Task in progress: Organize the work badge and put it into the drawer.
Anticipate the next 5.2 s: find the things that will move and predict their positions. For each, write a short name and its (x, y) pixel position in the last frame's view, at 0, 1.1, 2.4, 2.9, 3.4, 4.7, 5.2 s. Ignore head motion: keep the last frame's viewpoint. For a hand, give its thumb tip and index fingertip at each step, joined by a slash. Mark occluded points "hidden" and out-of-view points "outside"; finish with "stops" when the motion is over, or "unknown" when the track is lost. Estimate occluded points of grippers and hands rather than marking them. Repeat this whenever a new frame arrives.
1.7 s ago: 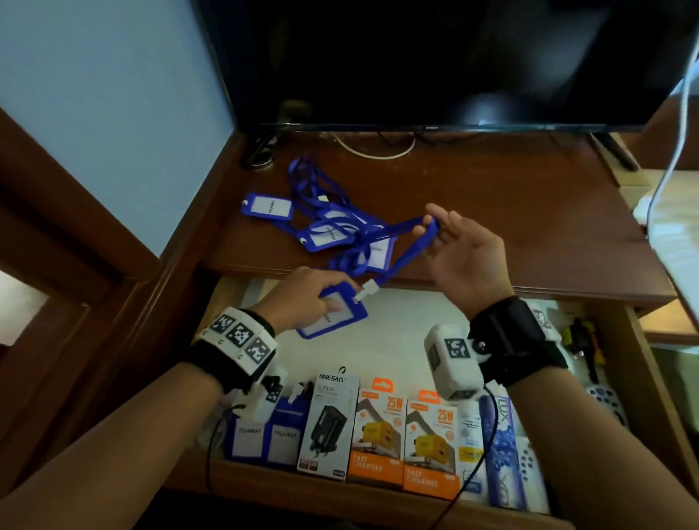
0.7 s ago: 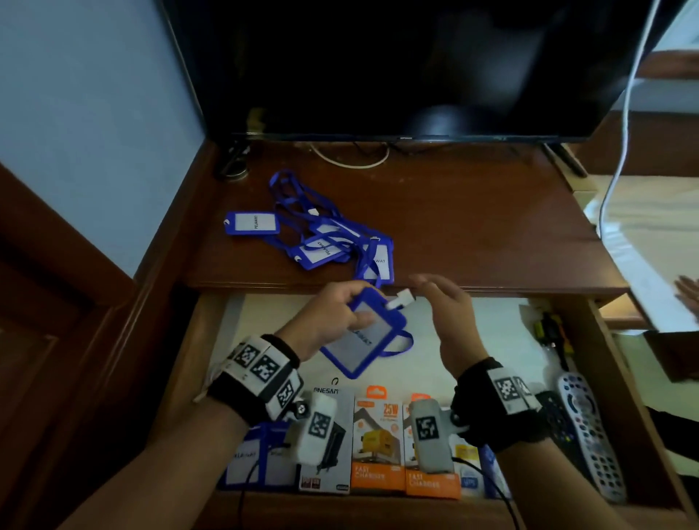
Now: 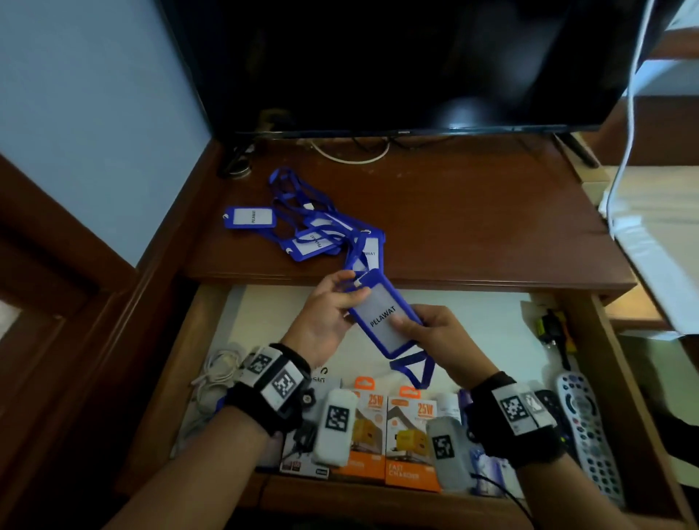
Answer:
blue badge holder with lanyard: (384, 315) (416, 290) (323, 292) (314, 373) (328, 374) (267, 438) (269, 436)
left hand: (367, 293)/(360, 274) (392, 300)/(399, 294) (285, 300)/(294, 295) (301, 360)/(294, 368) (295, 356)/(311, 345) (264, 414)/(245, 416) (272, 379)/(276, 384)
right hand: (391, 315)/(385, 325) (477, 312)/(465, 339) (316, 322)/(309, 341) (310, 357)/(308, 371) (313, 347)/(309, 360) (375, 262)/(397, 259) (349, 259)/(392, 257)

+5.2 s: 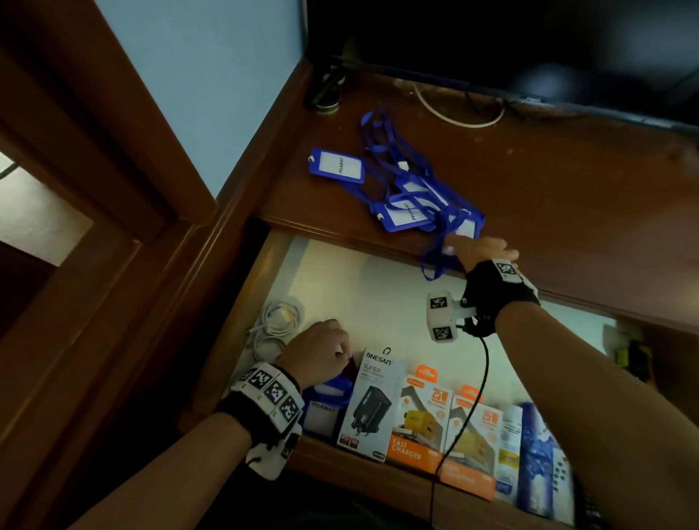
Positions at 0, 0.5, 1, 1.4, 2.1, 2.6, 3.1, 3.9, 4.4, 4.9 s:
blue badge holder with lanyard: (464, 229) (465, 233) (521, 268) (667, 294) (501, 336) (538, 390) (606, 416) (614, 399) (589, 427) (543, 309)
left hand: (344, 353)/(348, 359) (382, 286)/(385, 248) (394, 263)/(400, 220) (384, 273)/(401, 218) (498, 322)/(480, 332) (473, 305)/(469, 300) (574, 354)/(577, 348) (565, 347)/(560, 320) (533, 404)/(517, 394) (506, 304)/(503, 301)
right hand: (447, 242)/(491, 250) (457, 246)/(462, 250) (526, 271)/(518, 267) (653, 301)/(650, 293) (494, 333)/(486, 330) (522, 378)/(522, 382) (584, 379)/(572, 384) (572, 367)/(561, 366) (538, 389)/(552, 405) (523, 375)/(531, 389)

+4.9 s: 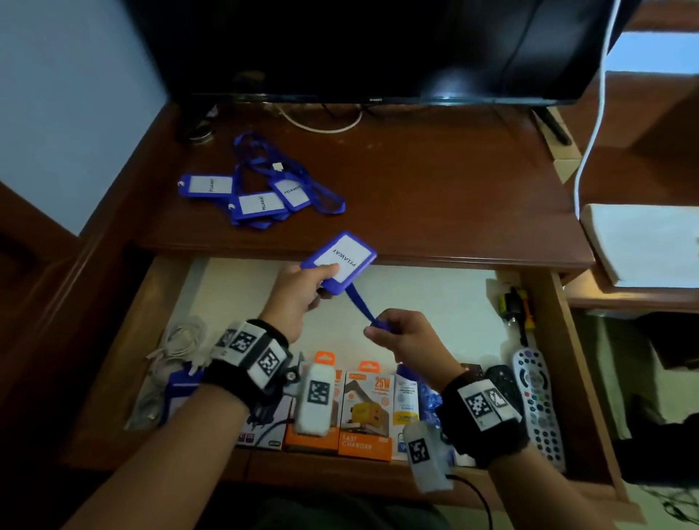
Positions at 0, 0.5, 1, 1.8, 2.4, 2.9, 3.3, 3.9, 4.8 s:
blue badge holder with lanyard: (341, 261) (362, 361) (291, 253) (229, 321) (161, 317) (179, 374) (161, 379) (184, 391) (179, 405)
blue badge holder with lanyard: (208, 186) (208, 186) (208, 186) (208, 186) (208, 186) (208, 186) (206, 194) (198, 243) (326, 321)
left hand: (338, 269)/(337, 268) (348, 357)/(348, 351) (288, 268)/(291, 268) (208, 322)/(216, 317) (149, 319)/(155, 307) (172, 358)/(178, 357) (160, 347)/(172, 352) (186, 372)/(194, 361) (324, 295)/(325, 281)
right hand: (364, 329)/(373, 339) (362, 314)/(366, 320) (306, 309)/(308, 328) (224, 328)/(226, 327) (221, 278)/(214, 286) (192, 214)/(196, 180) (191, 217)/(191, 189) (198, 245)/(190, 237) (310, 303)/(306, 269)

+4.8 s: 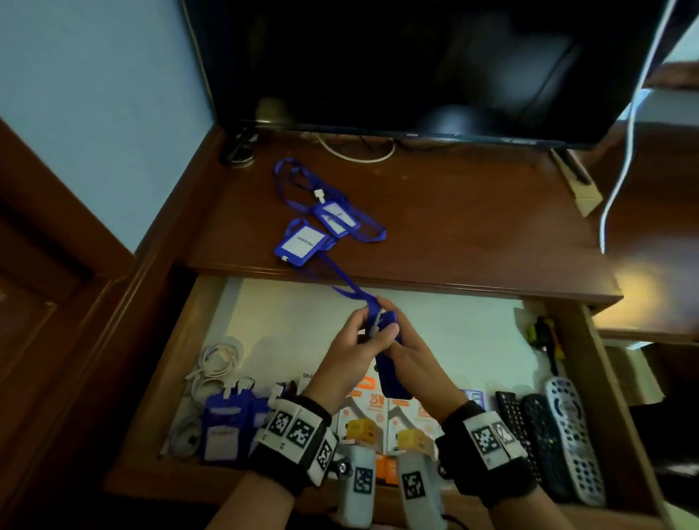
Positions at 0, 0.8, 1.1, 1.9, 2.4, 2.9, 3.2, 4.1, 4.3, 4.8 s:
blue badge holder with lanyard: (388, 348) (406, 352) (410, 376) (386, 403) (326, 362) (333, 298) (359, 332) (341, 312) (357, 328) (356, 372)
blue badge holder with lanyard: (303, 244) (303, 244) (303, 244) (303, 244) (360, 281) hidden hidden (338, 364) stops
blue badge holder with lanyard: (337, 217) (337, 217) (337, 217) (337, 217) (337, 217) (445, 365) stops
left hand: (395, 323)/(389, 309) (410, 349)/(415, 372) (407, 369)/(410, 354) (387, 370)/(405, 353) (319, 330)/(329, 302) (298, 285)/(300, 255) (336, 304)/(343, 276) (305, 312)/(299, 301) (322, 339)/(315, 329) (332, 401)/(337, 388)
right hand: (378, 330)/(373, 297) (396, 381)/(412, 313) (395, 404)/(406, 341) (411, 297)/(391, 334) (398, 276)/(414, 302) (401, 300)/(420, 315) (381, 291)/(365, 296) (347, 322)/(340, 326) (364, 340)/(358, 341) (369, 376)/(369, 377)

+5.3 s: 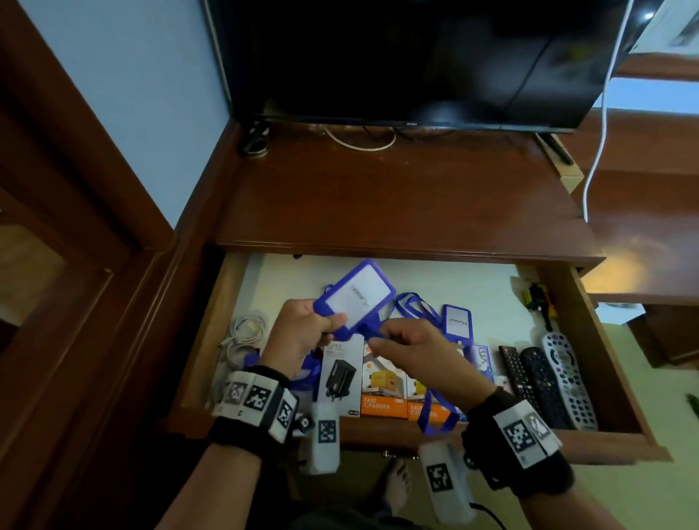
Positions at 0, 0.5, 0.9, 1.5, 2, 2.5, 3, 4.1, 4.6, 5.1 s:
blue badge holder with lanyard: (356, 298) (394, 370) (358, 296) (359, 376) (387, 343) (342, 264) (285, 363) hidden (299, 378) (299, 378)
blue badge holder with lanyard: (364, 316) (364, 316) (364, 316) (364, 316) (363, 315) (363, 314) (362, 313) (387, 265) (414, 264) (379, 269)
left hand: (342, 315)/(341, 312) (365, 363)/(374, 346) (343, 309)/(339, 301) (352, 368)/(352, 359) (351, 329)/(362, 323) (316, 283)/(329, 277) (279, 349)/(274, 354) (373, 280)/(384, 235) (415, 270)/(430, 239) (403, 253)/(402, 251)
right hand: (369, 340)/(381, 357) (410, 319)/(416, 334) (368, 337)/(382, 363) (365, 350)/(375, 377) (399, 301)/(400, 328) (334, 304)/(340, 314) (365, 317)/(373, 321) (390, 257)/(390, 262) (415, 255)/(415, 260) (446, 238)/(439, 254)

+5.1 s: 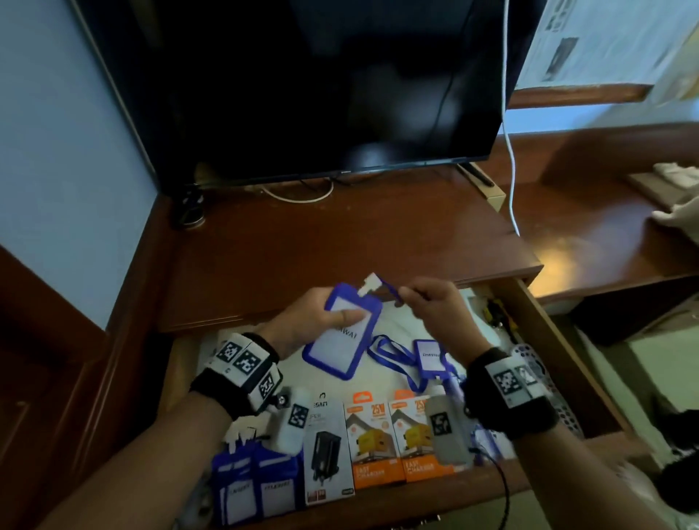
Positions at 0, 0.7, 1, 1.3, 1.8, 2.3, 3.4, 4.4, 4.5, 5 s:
blue badge holder with lanyard: (343, 331) (371, 346) (364, 382) (360, 360) (316, 316) (361, 402) (293, 406) (362, 399) (369, 385) (293, 398)
left hand: (364, 313)/(363, 309) (357, 310)/(345, 280) (358, 386)/(356, 380) (348, 362)/(341, 358) (304, 322)/(302, 324) (341, 401)/(340, 396) (285, 414)/(279, 417) (350, 400)/(347, 381) (356, 387)/(351, 379) (279, 400)/(272, 399)
right hand: (402, 288)/(400, 306) (374, 347)/(366, 345) (364, 377)/(374, 377) (359, 357)/(366, 363) (354, 365)/(363, 379) (366, 350)/(376, 369) (298, 424)/(305, 452) (349, 387)/(345, 403) (350, 388)/(348, 401) (408, 363)/(403, 365)

